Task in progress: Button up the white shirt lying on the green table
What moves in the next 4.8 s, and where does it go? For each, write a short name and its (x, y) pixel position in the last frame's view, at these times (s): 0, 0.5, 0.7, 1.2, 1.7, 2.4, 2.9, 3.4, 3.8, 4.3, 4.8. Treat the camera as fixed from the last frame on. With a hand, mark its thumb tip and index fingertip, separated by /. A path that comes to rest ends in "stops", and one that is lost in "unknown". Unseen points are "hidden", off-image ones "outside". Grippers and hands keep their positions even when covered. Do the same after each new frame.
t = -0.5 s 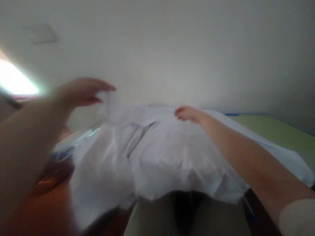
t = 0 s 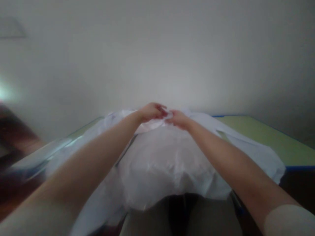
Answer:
white long-sleeved collared shirt: (176, 151) (178, 147) stops
left hand: (163, 118)/(168, 111) (183, 123)/(184, 119) (185, 126)/(187, 126) (191, 129)/(190, 128) (184, 124)/(183, 128) (183, 126)/(182, 127) (183, 125)/(183, 128) stops
right hand: (163, 121)/(162, 116) (188, 119)/(187, 119) (189, 121)/(189, 122) (191, 120)/(187, 122) (188, 124)/(189, 123) (185, 128)/(185, 123) (185, 126)/(184, 125) (185, 128)/(183, 124) (185, 128)/(185, 126) (188, 126)/(189, 125) (187, 127)/(186, 123)

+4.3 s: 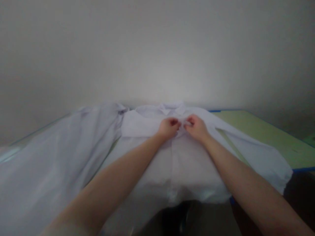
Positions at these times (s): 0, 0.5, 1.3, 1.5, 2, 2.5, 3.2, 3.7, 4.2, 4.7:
left hand: (180, 124)/(180, 126) (182, 125)/(182, 126) (181, 126)/(183, 124) (181, 128)/(183, 128) (180, 128)/(182, 128) (183, 123)/(182, 125) (181, 123)/(181, 123) (181, 126)/(183, 128) (182, 125)/(182, 128) (181, 129)/(187, 127)

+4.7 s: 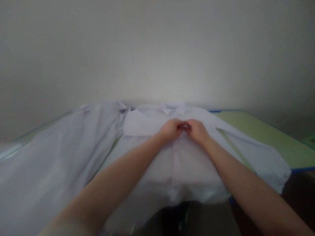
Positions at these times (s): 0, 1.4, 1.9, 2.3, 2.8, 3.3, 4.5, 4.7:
left hand: (182, 128)/(187, 127) (182, 128)/(183, 127) (181, 125)/(184, 125) (181, 126)/(186, 125) (182, 128)/(182, 128) (180, 126)/(181, 126) (184, 126)/(184, 125) (184, 125)/(184, 120)
right hand: (184, 127)/(182, 124) (185, 128)/(188, 131) (184, 128)/(183, 131) (184, 127)/(180, 128) (184, 127)/(183, 127) (182, 126)/(184, 127) (187, 129)/(183, 128) (191, 131)/(188, 131)

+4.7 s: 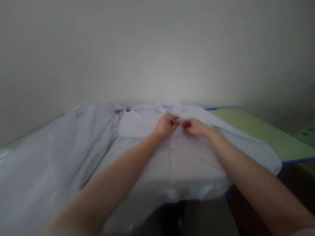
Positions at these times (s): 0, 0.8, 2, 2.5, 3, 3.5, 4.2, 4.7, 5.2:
left hand: (179, 124)/(180, 119) (185, 139)/(189, 130) (187, 133)/(188, 133) (167, 112)/(170, 113) (165, 115)/(167, 111) (173, 114)/(173, 114) (173, 116)/(173, 117) (169, 120)/(170, 118) (174, 119)/(174, 118)
right hand: (187, 129)/(184, 129) (246, 135)/(239, 132) (264, 98)/(265, 92) (170, 138)/(167, 135) (177, 111)/(173, 113) (176, 112)/(170, 111) (176, 117)/(174, 116) stops

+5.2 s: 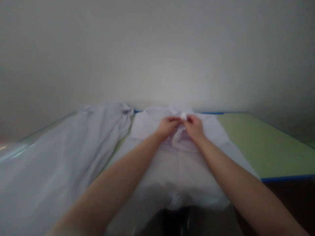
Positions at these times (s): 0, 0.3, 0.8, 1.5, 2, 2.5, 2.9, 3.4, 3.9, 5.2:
right hand: (182, 119)/(181, 119) (182, 120)/(181, 122) (184, 118)/(183, 121) (183, 121)/(183, 125) (183, 122)/(182, 127) (184, 123)/(183, 128) (183, 123)/(182, 127) (185, 123)/(182, 128) (181, 123)/(181, 124) (183, 122)/(185, 124)

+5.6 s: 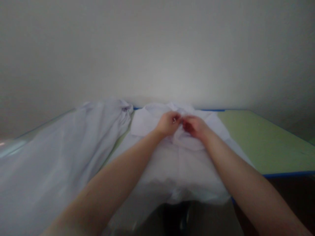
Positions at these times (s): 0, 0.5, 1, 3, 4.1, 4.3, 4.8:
left hand: (181, 120)/(181, 121) (178, 122)/(177, 116) (188, 125)/(188, 123) (169, 108)/(171, 108) (171, 104)/(169, 101) (170, 103)/(170, 98) (168, 91)/(164, 89)
right hand: (182, 118)/(183, 121) (179, 121)/(180, 117) (188, 115)/(192, 115) (195, 111)/(197, 106) (190, 106)/(189, 104) (192, 103)/(193, 100) (198, 89)/(203, 87)

